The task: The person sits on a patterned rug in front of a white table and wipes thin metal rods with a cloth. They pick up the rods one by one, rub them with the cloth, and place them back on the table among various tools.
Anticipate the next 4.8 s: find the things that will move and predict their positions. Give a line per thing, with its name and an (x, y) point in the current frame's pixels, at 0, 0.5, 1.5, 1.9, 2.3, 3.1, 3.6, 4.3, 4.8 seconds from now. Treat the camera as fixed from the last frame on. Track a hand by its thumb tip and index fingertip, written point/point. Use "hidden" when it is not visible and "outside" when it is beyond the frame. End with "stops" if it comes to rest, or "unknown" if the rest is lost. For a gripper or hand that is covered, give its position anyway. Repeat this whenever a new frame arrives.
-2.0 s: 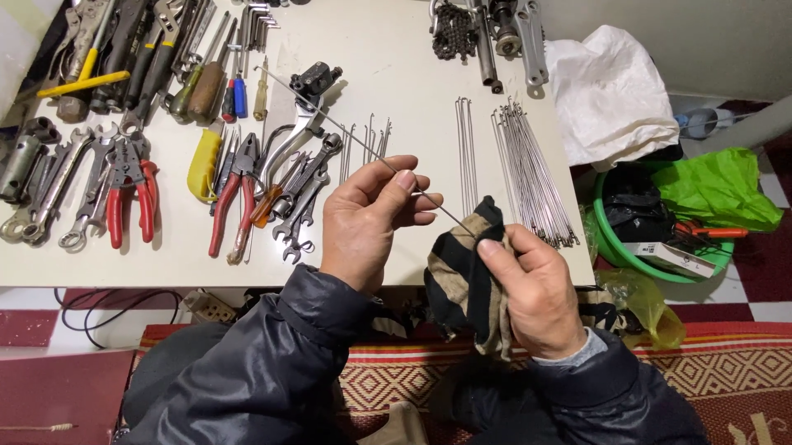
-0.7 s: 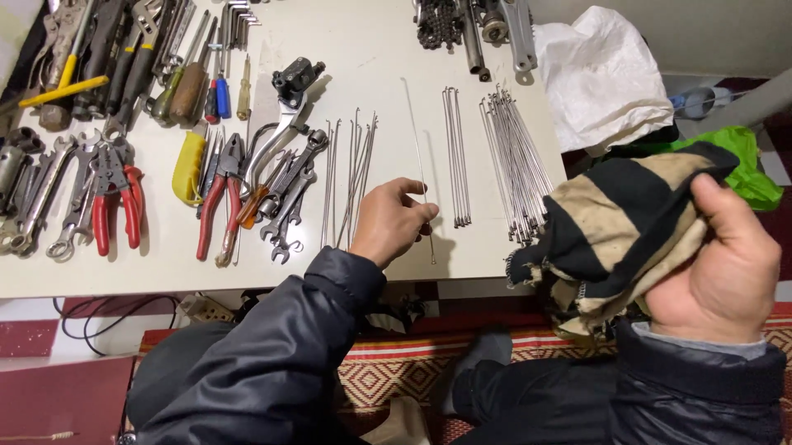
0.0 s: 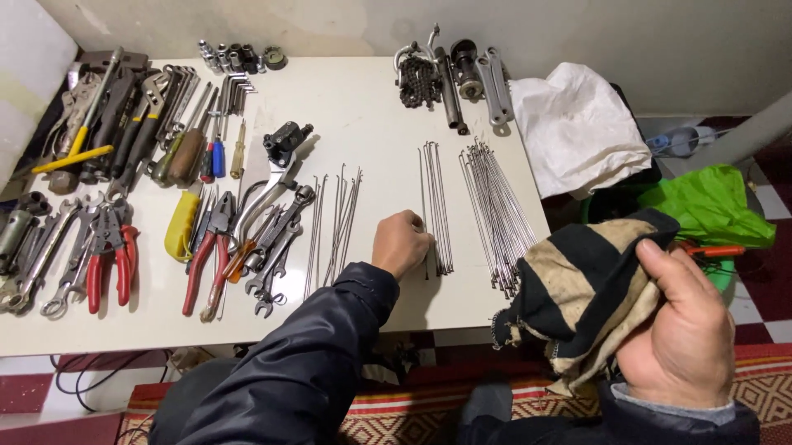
black and beige striped cloth: (584, 294) (572, 298) (515, 299) (505, 299) (451, 307) (489, 270) (418, 330) (479, 285) (429, 325)
thin metal spoke rod: hidden hidden (338, 236) (340, 240) (390, 211) (460, 287) (469, 245) (478, 274) (461, 259)
left hand: (424, 237)/(422, 230) (431, 234)/(419, 227) (331, 289)/(319, 299) (336, 275)/(333, 283) (368, 298)/(376, 291) (389, 361)/(393, 361) (397, 333)/(397, 320) (408, 354)/(405, 360) (396, 343)/(387, 348)
right hand: (647, 246)/(652, 268) (635, 246)/(646, 281) (556, 248)/(544, 233) (550, 244)/(532, 228) (477, 261)/(470, 262) (526, 208)/(514, 196) (422, 286)/(427, 301) (516, 238)/(504, 233) (462, 272)/(446, 275)

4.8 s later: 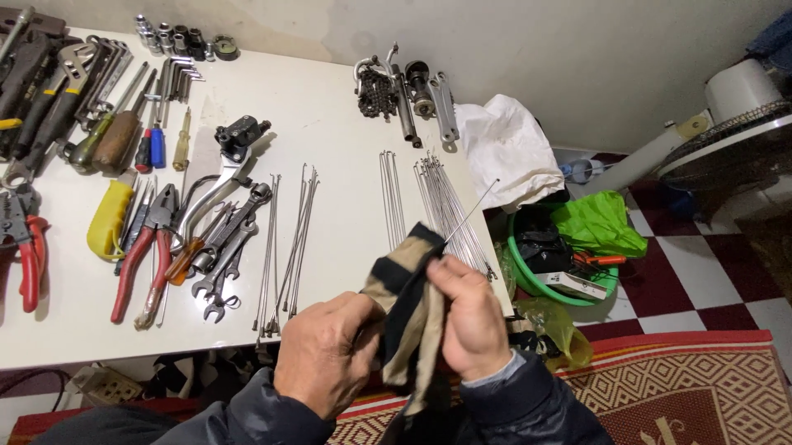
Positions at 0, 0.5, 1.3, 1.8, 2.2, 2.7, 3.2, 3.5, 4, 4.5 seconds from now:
black and beige striped cloth: (406, 309) (452, 276) (415, 316) (482, 263) (399, 325) (473, 260) (426, 289) (458, 271) (393, 328) (402, 312)
thin metal spoke rod: (436, 247) (442, 267) (444, 258) (457, 276) (442, 244) (458, 268) (439, 259) (453, 262) (411, 234) (338, 200)
left hand: (378, 325)/(370, 330) (366, 325)/(360, 334) (379, 333)/(371, 332) (391, 348)/(388, 352) (387, 314)/(380, 313) (398, 334)/(395, 340) (390, 320)/(396, 322) (395, 326)/(403, 329) (386, 245)/(383, 239) (340, 197)/(340, 201)
right hand: (437, 259)/(422, 262) (496, 228)/(466, 223) (444, 263)/(422, 276) (522, 219)/(508, 210) (408, 285)/(414, 307) (508, 223)/(495, 216) (452, 250)/(444, 250) (485, 234)/(475, 236) (392, 288)/(404, 311) (420, 278)/(404, 268)

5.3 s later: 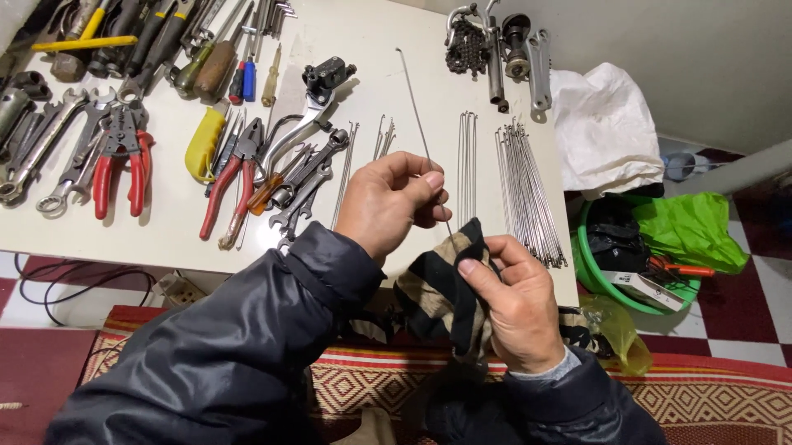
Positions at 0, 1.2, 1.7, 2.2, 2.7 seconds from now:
black and beige striped cloth: (445, 290) (445, 294) (445, 289) (465, 280) (461, 277)
thin metal spoke rod: (429, 161) (418, 151) (414, 147) (379, 135) (400, 145)
left hand: (438, 178)/(438, 181) (428, 163)/(431, 163) (436, 166)/(426, 169) (391, 128)/(383, 136) (452, 192)/(439, 185)
right hand: (463, 264)/(464, 251) (455, 277)/(459, 261) (461, 269)/(466, 253) (491, 258)/(499, 239) (472, 265)/(486, 253)

